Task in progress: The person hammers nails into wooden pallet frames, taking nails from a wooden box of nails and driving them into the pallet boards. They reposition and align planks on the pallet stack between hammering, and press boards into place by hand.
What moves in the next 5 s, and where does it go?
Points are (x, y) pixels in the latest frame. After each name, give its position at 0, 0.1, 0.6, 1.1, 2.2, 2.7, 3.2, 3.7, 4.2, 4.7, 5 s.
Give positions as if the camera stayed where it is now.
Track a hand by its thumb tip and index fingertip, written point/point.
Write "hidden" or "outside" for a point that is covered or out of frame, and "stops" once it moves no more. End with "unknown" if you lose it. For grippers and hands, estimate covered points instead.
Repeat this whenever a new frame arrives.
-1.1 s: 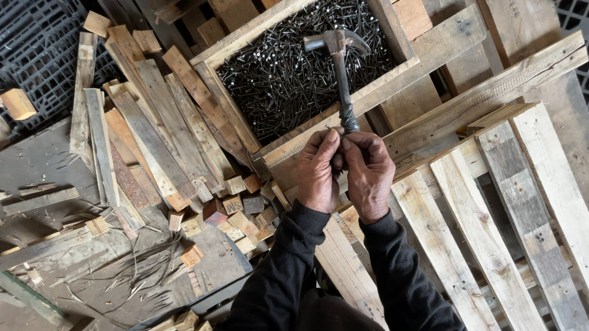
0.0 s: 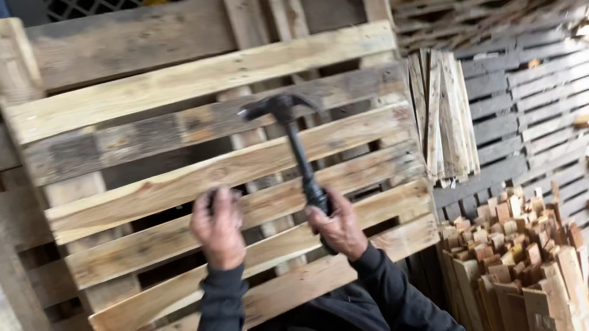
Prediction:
claw hammer with dark handle: (300, 154) (355, 151) (408, 145) (392, 145) (426, 104) (443, 94) (442, 90) (439, 91) (413, 110) (404, 121) (410, 129)
handful of dark nails: (217, 199) (276, 167) (361, 75) (361, 78) (366, 74) (347, 62) (346, 61) (351, 59) (362, 75) (372, 82) (372, 77)
left hand: (222, 193)/(226, 190) (286, 159)/(287, 159) (374, 69)/(365, 72) (375, 78)/(371, 75) (374, 76)/(373, 62) (354, 54)/(351, 60) (351, 58)/(348, 59) (360, 55)/(353, 55) (356, 54)/(360, 60) (371, 57)/(367, 68) (374, 61)/(374, 70)
right hand: (305, 208)/(307, 194) (348, 197)/(350, 185) (406, 184)/(411, 175) (398, 175)/(398, 181) (430, 135)/(426, 143) (447, 129)/(440, 137) (453, 130)/(443, 142) (445, 134)/(436, 139) (419, 144)/(413, 152) (413, 149)/(405, 158) (413, 154)/(409, 157)

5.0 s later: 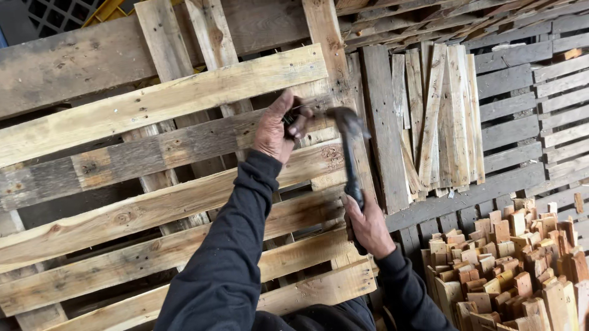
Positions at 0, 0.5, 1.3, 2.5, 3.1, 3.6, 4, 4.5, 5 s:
claw hammer with dark handle: (351, 167) (354, 167) (361, 168) (527, 192) (517, 174) (381, 193) (362, 203) (382, 209) (485, 230)
handful of dark nails: (292, 118) (299, 114) (312, 119) (279, 86) (279, 88) (300, 144) (316, 143) (326, 150) (311, 143)
left hand: (290, 100)/(296, 108) (311, 103)/(312, 108) (329, 118)/(325, 116) (287, 80)/(285, 81) (273, 70)/(280, 72) (295, 127)/(299, 128) (330, 142)/(323, 146) (340, 151)/(332, 147) (322, 141)/(318, 132)
right hand: (348, 199)/(350, 197) (353, 199)/(353, 204) (362, 204)/(363, 210) (486, 203)/(473, 187) (406, 201)/(397, 195) (372, 231)/(368, 233) (360, 243)/(358, 247) (368, 251)/(364, 253) (407, 264)/(398, 252)

